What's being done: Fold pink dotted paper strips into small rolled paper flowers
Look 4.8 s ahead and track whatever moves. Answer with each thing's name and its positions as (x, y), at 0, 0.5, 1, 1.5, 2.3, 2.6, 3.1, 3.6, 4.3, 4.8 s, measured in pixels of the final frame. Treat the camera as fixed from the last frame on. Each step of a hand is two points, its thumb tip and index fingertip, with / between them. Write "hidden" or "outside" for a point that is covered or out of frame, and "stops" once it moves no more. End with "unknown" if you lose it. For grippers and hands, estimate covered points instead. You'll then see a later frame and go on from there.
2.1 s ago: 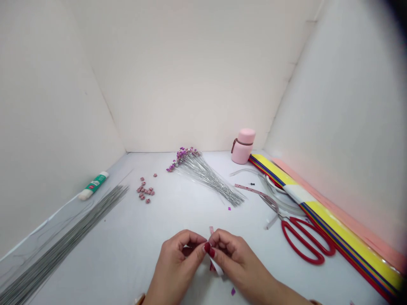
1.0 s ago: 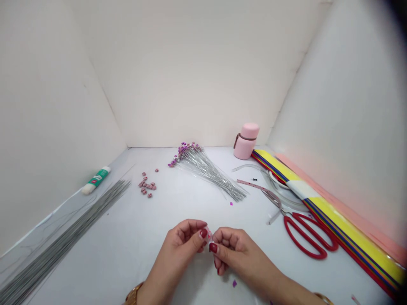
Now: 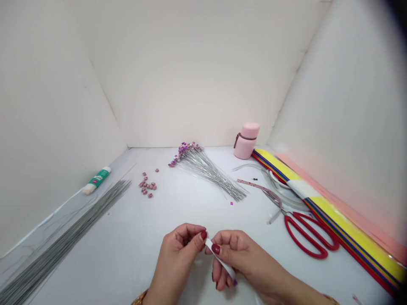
left hand: (206, 233)/(206, 236) (205, 245)/(215, 247) (207, 244)/(215, 242) (209, 234)/(214, 239) (209, 237)/(213, 243) (207, 233)/(209, 232) (203, 238)/(208, 236) (204, 239)/(209, 238) (208, 232)/(211, 236) (204, 240)/(213, 238)
right hand: (212, 241)/(211, 254) (212, 240)/(215, 251) (214, 236)/(208, 243) (214, 234)/(212, 250) (212, 237)/(208, 246) (210, 240)/(210, 253) (210, 241)/(208, 256) (210, 240)/(208, 261) (212, 235)/(210, 254) (213, 235)/(212, 250)

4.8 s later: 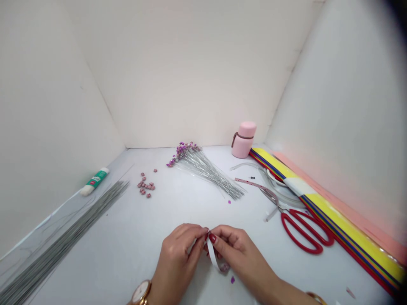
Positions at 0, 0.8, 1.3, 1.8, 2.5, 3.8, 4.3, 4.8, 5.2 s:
pink dotted paper strip: (209, 243) (210, 245) (211, 242) (209, 243) (207, 240) (208, 241) (210, 242) (208, 237) (207, 234)
left hand: (202, 239)/(211, 237) (201, 234)/(206, 235) (208, 234)/(210, 236) (202, 236)/(208, 235) (204, 231)/(208, 233) (204, 231)/(207, 238) (207, 235)/(212, 234) (205, 231)/(208, 231) (205, 231)/(206, 230)

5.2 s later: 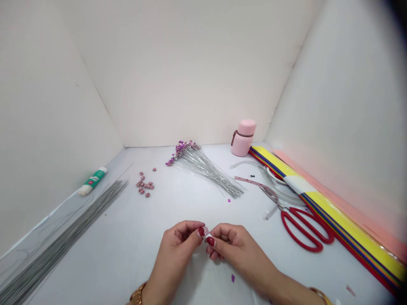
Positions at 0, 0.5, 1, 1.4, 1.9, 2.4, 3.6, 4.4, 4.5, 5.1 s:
left hand: (204, 230)/(206, 229) (206, 234)/(210, 236) (208, 234)/(210, 232) (205, 236)/(208, 238) (205, 239)/(208, 240) (202, 240)/(210, 242) (211, 233)/(207, 240) (210, 237)/(213, 237) (213, 237)/(211, 239) (206, 232)/(204, 233)
right hand: (209, 237)/(207, 248) (208, 238)/(209, 248) (210, 235)/(207, 239) (210, 229)/(209, 239) (212, 231)/(208, 240) (212, 228)/(211, 239) (212, 228)/(211, 238) (211, 233)/(211, 244) (210, 233)/(211, 245) (208, 241)/(204, 243)

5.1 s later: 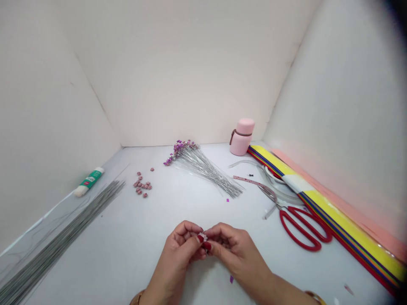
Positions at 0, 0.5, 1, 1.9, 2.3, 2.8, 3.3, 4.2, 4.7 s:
left hand: (204, 233)/(202, 234) (206, 235)/(205, 233) (206, 234)/(208, 227) (206, 235)/(209, 233) (206, 235)/(208, 230) (206, 237)/(211, 238) (207, 236)/(209, 232) (208, 232)/(209, 234) (209, 239)/(210, 229)
right hand: (206, 243)/(202, 244) (206, 240)/(203, 245) (208, 237)/(207, 241) (206, 236)/(210, 244) (207, 237)/(209, 244) (210, 232)/(211, 241) (209, 230)/(213, 243) (210, 234)/(209, 245) (212, 232)/(214, 244)

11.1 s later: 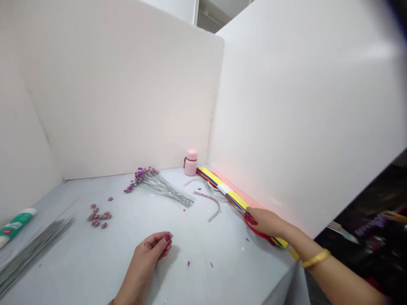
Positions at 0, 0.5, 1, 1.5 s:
red-handled scissors: (249, 221) (194, 244) (186, 245) (186, 246)
right hand: (250, 222)/(247, 218) (187, 247)/(188, 239) (181, 249)/(181, 241) (180, 250)/(180, 241)

